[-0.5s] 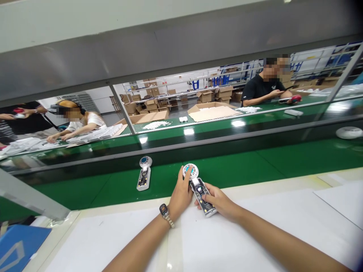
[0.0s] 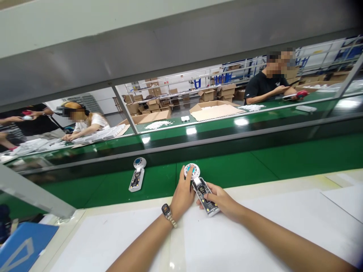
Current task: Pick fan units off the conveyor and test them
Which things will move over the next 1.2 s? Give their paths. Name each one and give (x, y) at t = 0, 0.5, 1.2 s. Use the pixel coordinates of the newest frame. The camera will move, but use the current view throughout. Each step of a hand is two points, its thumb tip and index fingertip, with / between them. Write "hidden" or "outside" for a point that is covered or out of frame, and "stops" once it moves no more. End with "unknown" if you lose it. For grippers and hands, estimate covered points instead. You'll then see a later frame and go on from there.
white handheld fan with open casing: (202, 190) (212, 169) (200, 167)
left hand: (193, 185)/(193, 166) (196, 185)/(192, 170) (202, 197)/(212, 184)
right hand: (203, 194)/(199, 188) (210, 177)/(213, 165) (212, 187)/(206, 180)

